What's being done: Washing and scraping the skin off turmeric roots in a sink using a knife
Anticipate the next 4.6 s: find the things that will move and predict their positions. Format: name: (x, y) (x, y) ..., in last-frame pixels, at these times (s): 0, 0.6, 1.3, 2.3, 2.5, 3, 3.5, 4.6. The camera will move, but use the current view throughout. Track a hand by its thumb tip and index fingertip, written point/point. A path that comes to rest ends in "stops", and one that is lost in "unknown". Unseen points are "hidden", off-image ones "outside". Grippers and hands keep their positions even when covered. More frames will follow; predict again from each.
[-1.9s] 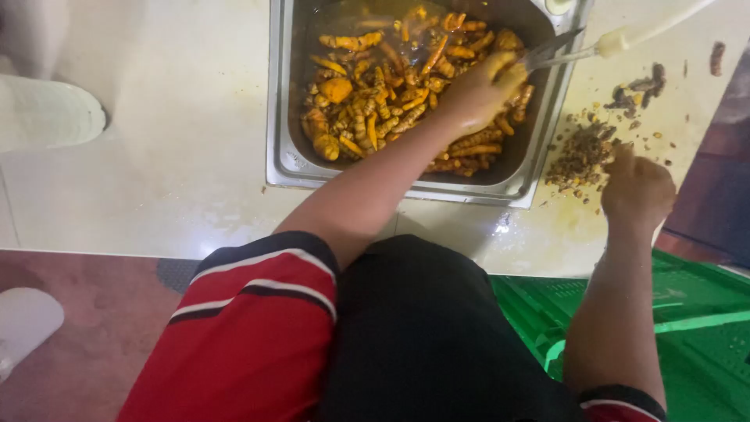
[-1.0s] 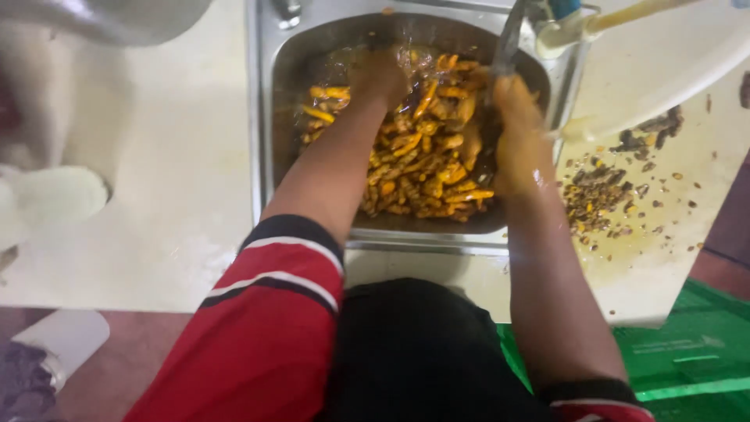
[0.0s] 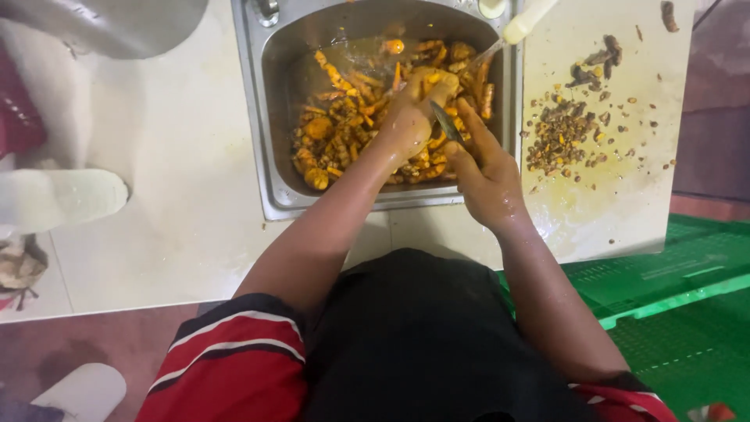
small knife with dark handle: (452, 130) (547, 146) (475, 168) (427, 172) (495, 187) (435, 188) (422, 184) (519, 194)
small yellow turmeric root: (436, 82) (357, 98) hidden hidden hidden hidden hidden hidden
slim turmeric root: hidden hidden (383, 149) (400, 172) (405, 168) (417, 170) (405, 177) hidden
left hand: (447, 80)/(433, 68) (381, 95)/(373, 99) (398, 157)/(405, 141) (417, 174)/(422, 163) (408, 172)/(412, 156) (414, 174)/(419, 159) (410, 174)/(416, 164) (358, 178)/(359, 173)
right hand: (455, 151)/(461, 102) (541, 142)/(553, 95) (479, 169)/(471, 140) (435, 185)/(427, 163) (488, 166)/(495, 135) (441, 200)/(437, 158) (429, 195)/(419, 163) (522, 176)/(522, 154)

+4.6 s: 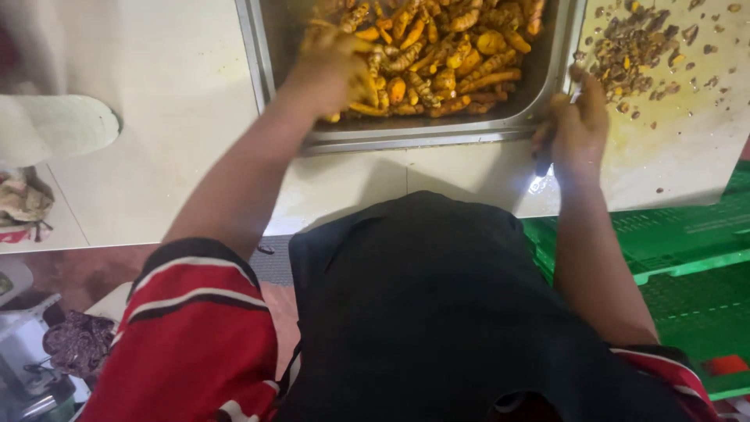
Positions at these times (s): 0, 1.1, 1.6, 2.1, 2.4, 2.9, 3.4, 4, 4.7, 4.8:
small knife with dark handle: (559, 123) (551, 120) (481, 49) (453, 61) (519, 94) (489, 87) (455, 79) (582, 86) (470, 81) (472, 75)
plump orange turmeric root: hidden outside (456, 9) (442, 17) (448, 33) (449, 45) (447, 59) (447, 57) (462, 68) (461, 70)
left hand: (367, 102)/(368, 96) outside outside outside outside/(448, 48) (444, 3)/(440, 55) (429, 28)/(449, 27) (445, 1)/(450, 38) (464, 43)/(475, 49) (460, 44)/(480, 45)
right hand: (566, 101)/(570, 71) (553, 91)/(555, 71) (483, 69)/(494, 11) (451, 83)/(463, 17) (509, 73)/(532, 7) (513, 84)/(545, 6) (458, 101)/(460, 51) (573, 80)/(609, 34) (477, 105)/(476, 83) (479, 98)/(480, 76)

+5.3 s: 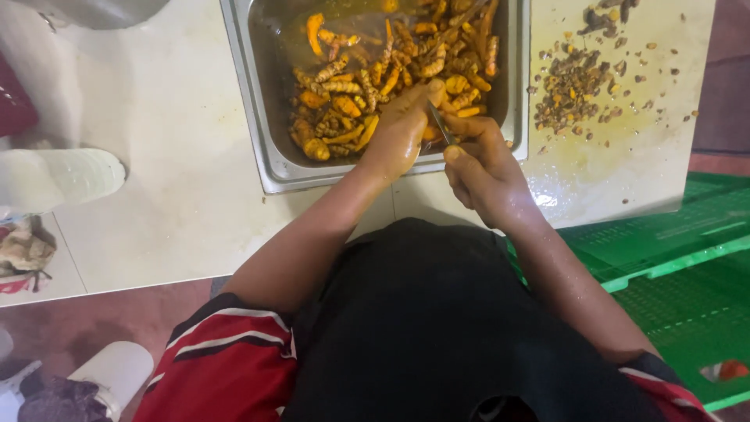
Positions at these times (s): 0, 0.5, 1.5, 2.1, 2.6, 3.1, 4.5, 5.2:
small knife with dark handle: (445, 134) (557, 157) (573, 131) (550, 152) (552, 150) (552, 146) stops
left hand: (434, 98)/(450, 109) (383, 100)/(366, 110) (426, 109)/(419, 96) (454, 7)/(443, 24) (435, 114)/(422, 110) unknown
right hand: (454, 151)/(449, 127) (556, 131)/(594, 87) (575, 104)/(555, 99) (552, 137)/(536, 132) (553, 135)/(536, 133) stops

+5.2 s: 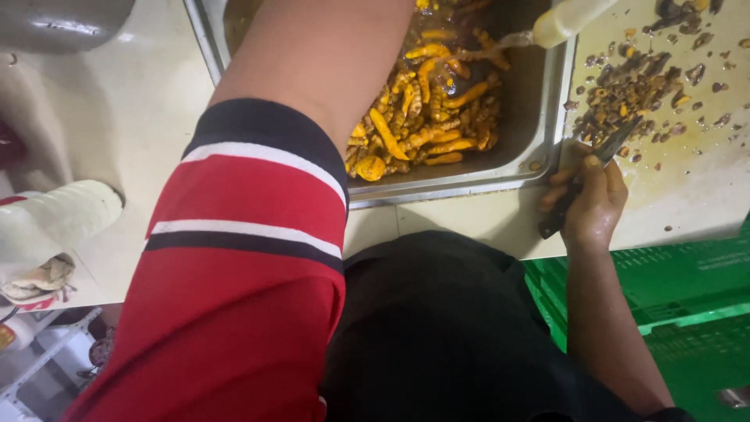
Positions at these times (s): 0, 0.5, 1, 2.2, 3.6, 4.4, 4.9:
small knife with dark handle: (589, 175) (587, 181) (582, 177) (490, 160) (480, 185) (429, 201) (439, 181)
long ridged turmeric root: hidden hidden hidden (458, 129) (414, 124) (432, 110) (434, 128)
right hand: (593, 160)/(576, 155) (594, 161)/(578, 152) (575, 171)/(568, 154) (497, 192)/(509, 121) (475, 204)/(489, 140) (436, 224)/(427, 174) (447, 210)/(444, 158)

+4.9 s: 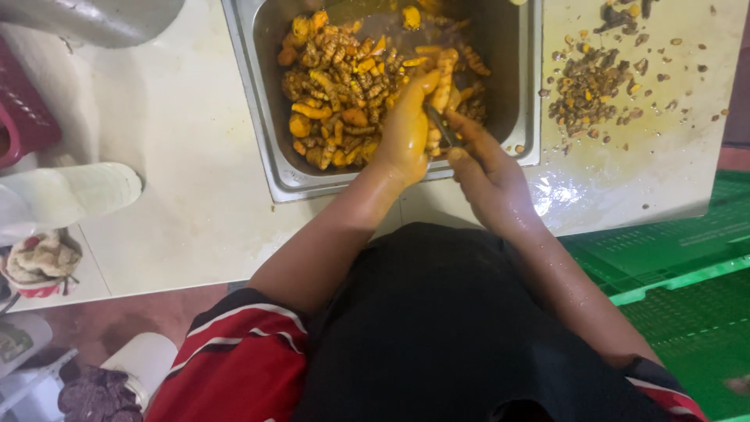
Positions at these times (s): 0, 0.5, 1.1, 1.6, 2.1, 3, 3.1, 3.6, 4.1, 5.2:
small knife with dark handle: (448, 134) (478, 143) (587, 166) (507, 123) (450, 101) (474, 107) (470, 108) (488, 117) (507, 144) (604, 135)
long ridged turmeric root: (441, 94) (459, 132) hidden hidden hidden hidden hidden hidden hidden hidden
knobby turmeric root: hidden hidden hidden (400, 60) (421, 79) (442, 65) (443, 64) (438, 67) (455, 108) hidden
left hand: (435, 73)/(441, 84) (464, 84)/(467, 119) (353, 61)/(328, 33) (418, 68)/(420, 36) (426, 93)/(441, 62) (451, 75)/(464, 80) (453, 82)/(464, 82) (444, 74)/(453, 77) (438, 87)/(461, 101) (395, 99)/(382, 105)
right hand: (457, 156)/(451, 115) (484, 129)/(481, 97) (602, 136)/(626, 109) (507, 124)/(513, 80) (455, 119)/(453, 76) (484, 126)/(490, 77) (482, 128)/(483, 83) (498, 116)/(499, 73) (483, 136)/(498, 113) (587, 141)/(610, 106)

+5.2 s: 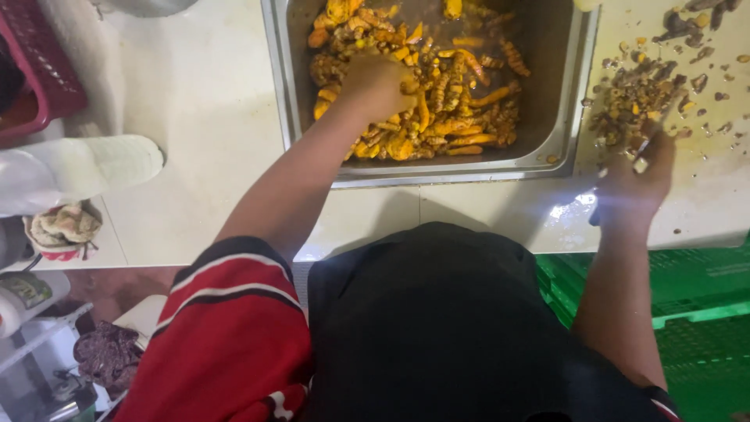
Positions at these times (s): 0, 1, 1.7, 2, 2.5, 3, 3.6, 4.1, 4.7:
small knife with dark handle: (639, 155) (508, 126) (511, 127) (508, 127) (575, 158) (601, 177) (519, 127) (520, 130) (599, 161)
short turmeric root: (408, 87) (480, 84) (479, 95) (481, 95) (403, 22) hidden hidden hidden hidden
brownish turmeric root: hidden hidden hidden hidden hidden (418, 85) (483, 106) (484, 109) (447, 90)
left hand: (421, 96)/(407, 100) (485, 87)/(492, 76) (490, 89)/(499, 96) (490, 98)/(497, 104) (431, 22)/(425, 13) (429, 93)/(430, 75) (505, 123)/(518, 91) (501, 131)/(515, 97) (461, 95)/(463, 75)
right hand: (619, 159)/(650, 124) (511, 142)/(531, 90) (509, 144)/(529, 96) (509, 147)/(526, 102) (577, 139)/(608, 83) (610, 160)/(641, 110) (523, 152)/(536, 92) (521, 156)/(532, 99) (597, 139)/(643, 76)

